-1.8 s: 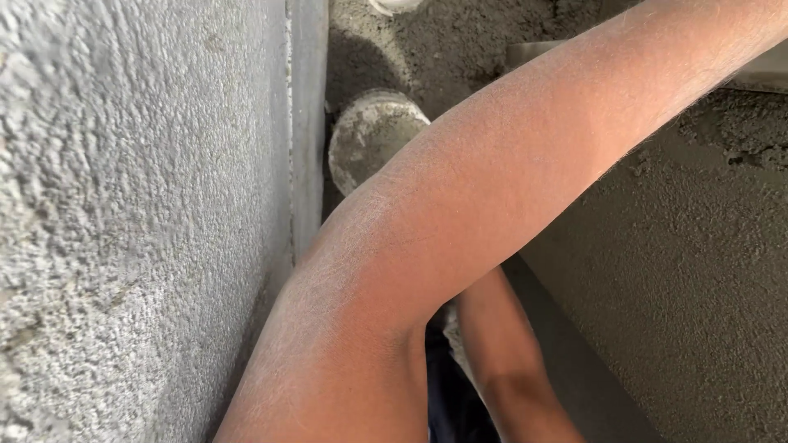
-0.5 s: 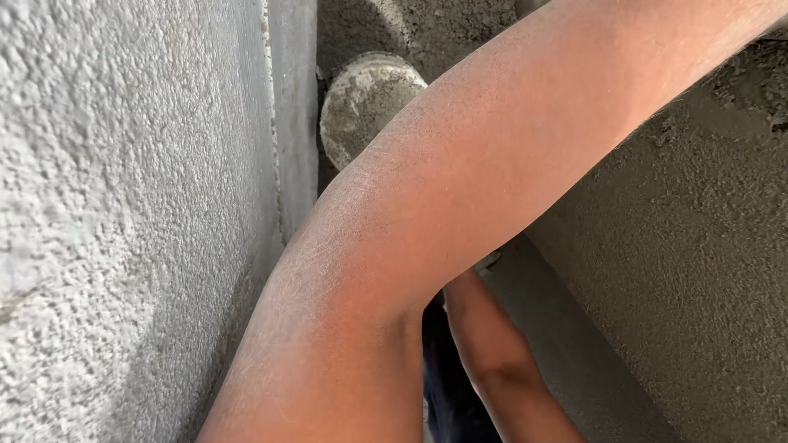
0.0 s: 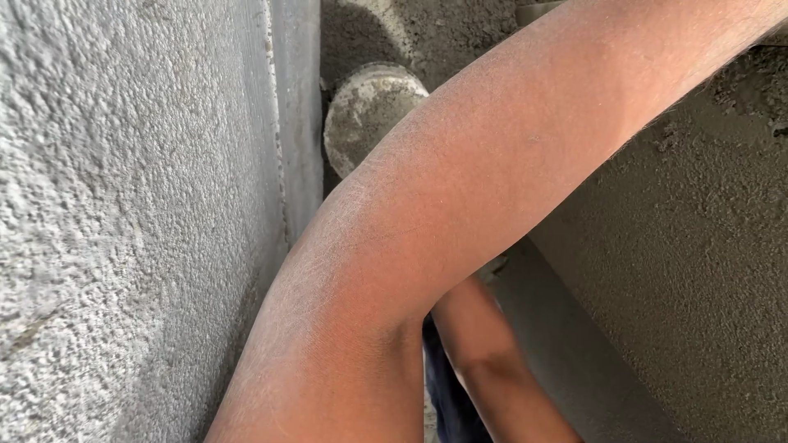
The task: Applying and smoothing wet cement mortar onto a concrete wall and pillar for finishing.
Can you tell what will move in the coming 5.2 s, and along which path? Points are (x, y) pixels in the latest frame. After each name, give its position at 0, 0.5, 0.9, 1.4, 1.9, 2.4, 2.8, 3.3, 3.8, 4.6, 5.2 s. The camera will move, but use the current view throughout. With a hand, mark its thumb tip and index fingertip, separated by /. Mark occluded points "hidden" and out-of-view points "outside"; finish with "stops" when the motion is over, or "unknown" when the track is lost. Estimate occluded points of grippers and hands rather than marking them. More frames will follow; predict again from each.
pointed trowel with orange handle: hidden hidden (614, 228) outside (564, 415) (546, 412) (533, 408) (529, 342) (436, 216) (445, 189) (494, 246)
right hand: (429, 201)/(421, 191) (484, 187)/(468, 177) (541, 205)/(518, 193) outside outside/(502, 442) outside outside/(489, 442) (485, 384)/(489, 367) (429, 233)/(434, 226) (437, 210)/(445, 197) (442, 288)/(461, 273)

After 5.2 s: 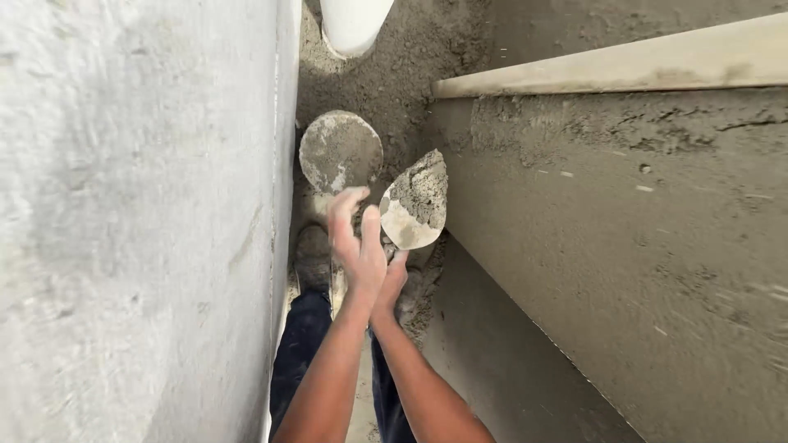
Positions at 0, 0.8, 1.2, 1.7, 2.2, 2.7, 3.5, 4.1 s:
pointed trowel with orange handle: (411, 219) (520, 195) (632, 217) outside outside (709, 385) (593, 281) hidden
left hand: (376, 211)/(367, 194) outside outside/(787, 30) outside outside outside outside outside
right hand: (377, 250)/(391, 242) (457, 180)/(457, 176) (551, 210)/(560, 225) outside outside (417, 242)/(415, 244) (481, 294)/(479, 296) (416, 217)/(412, 216)

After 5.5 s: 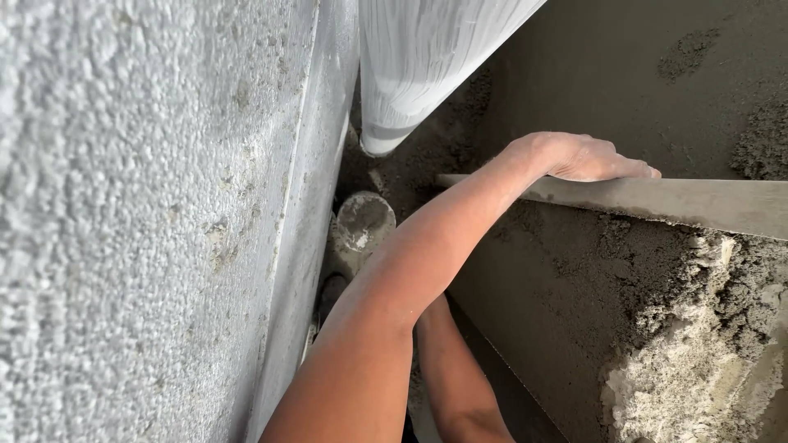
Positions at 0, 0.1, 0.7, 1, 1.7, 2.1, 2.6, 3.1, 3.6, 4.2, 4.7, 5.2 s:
pointed trowel with orange handle: hidden hidden (524, 278) (519, 341) (571, 353) (508, 332) (563, 369) (457, 311) (411, 287) (403, 260) (410, 240) (397, 257)
left hand: (658, 175)/(623, 173) (660, 173)/(625, 171) (660, 178)/(609, 177) (660, 184)/(609, 181) (633, 189)/(605, 189) (635, 185)/(615, 184) (634, 186)/(600, 182) (610, 184)/(583, 178) (379, 318)/(371, 310) (412, 324)/(402, 310) stops
right hand: (404, 241)/(401, 235) (405, 243)/(402, 241) (475, 280)/(480, 281) (461, 350)/(469, 344) (516, 342)/(506, 340) (470, 332)/(459, 340) (501, 364)/(482, 372) unknown

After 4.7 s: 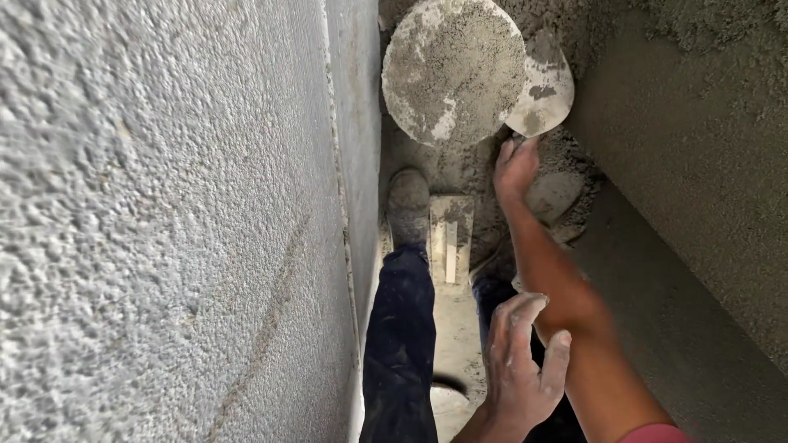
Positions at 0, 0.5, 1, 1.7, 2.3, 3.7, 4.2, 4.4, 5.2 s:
pointed trowel with orange handle: (537, 103) (509, 138) (524, 115) (526, 112) (525, 159) outside (667, 185) (598, 87) outside
left hand: (564, 336)/(540, 299) (561, 330)/(536, 296) (560, 331)/(537, 299) (561, 334)/(536, 299) (511, 316)/(482, 288) (487, 297)/(454, 273) (488, 290)/(456, 268) stops
right hand: (511, 141)/(535, 123) (500, 165)/(512, 152) (508, 152)/(519, 139) (515, 142)/(521, 131) (486, 194)/(496, 193) (658, 235)/(683, 251) (543, 203)/(562, 205) (531, 108)/(532, 112) (662, 354)/(682, 366)

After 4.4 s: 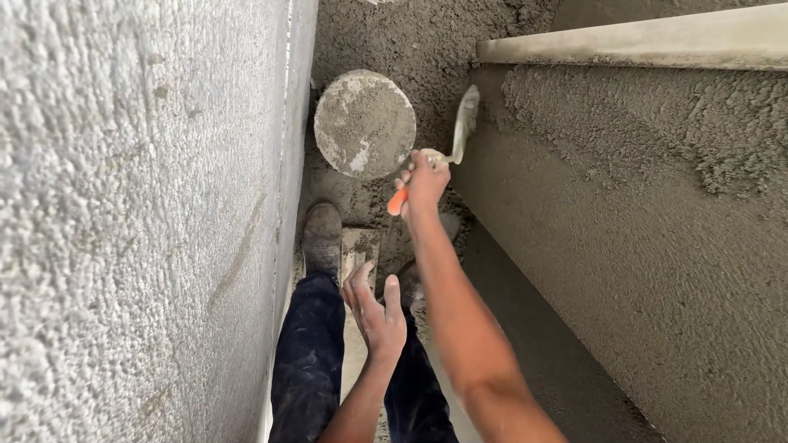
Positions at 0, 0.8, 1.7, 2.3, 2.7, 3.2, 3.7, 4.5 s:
pointed trowel with orange handle: (458, 145) (574, 278) outside outside hidden hidden outside hidden
left hand: (393, 278)/(369, 262) (389, 279)/(366, 264) (378, 367)/(349, 344) unknown
right hand: (420, 153)/(421, 156) (482, 272)/(491, 277) (597, 361)/(616, 363) outside outside outside outside outside

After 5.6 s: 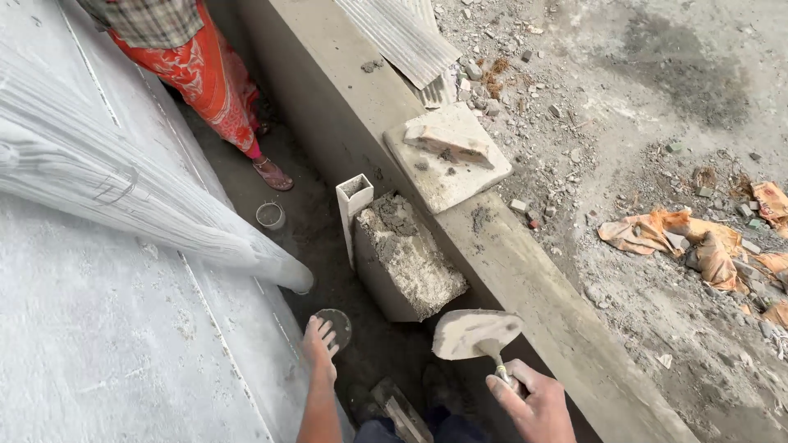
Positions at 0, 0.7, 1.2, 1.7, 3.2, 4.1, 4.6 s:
pointed trowel with orange handle: (483, 342) (600, 345) (597, 347) (597, 347) hidden hidden hidden
square plastering float: (448, 155) (452, 152) (440, 153) (407, 187) (421, 309) (415, 297) (394, 286)
left hand: (310, 313)/(318, 312) (457, 176)/(449, 145) (463, 151)/(469, 145) (407, 227)/(379, 182) (397, 306)/(388, 299) (390, 296)/(381, 291) (374, 284)/(367, 281)
right hand: (491, 380)/(506, 391) (637, 347)/(637, 340) unknown

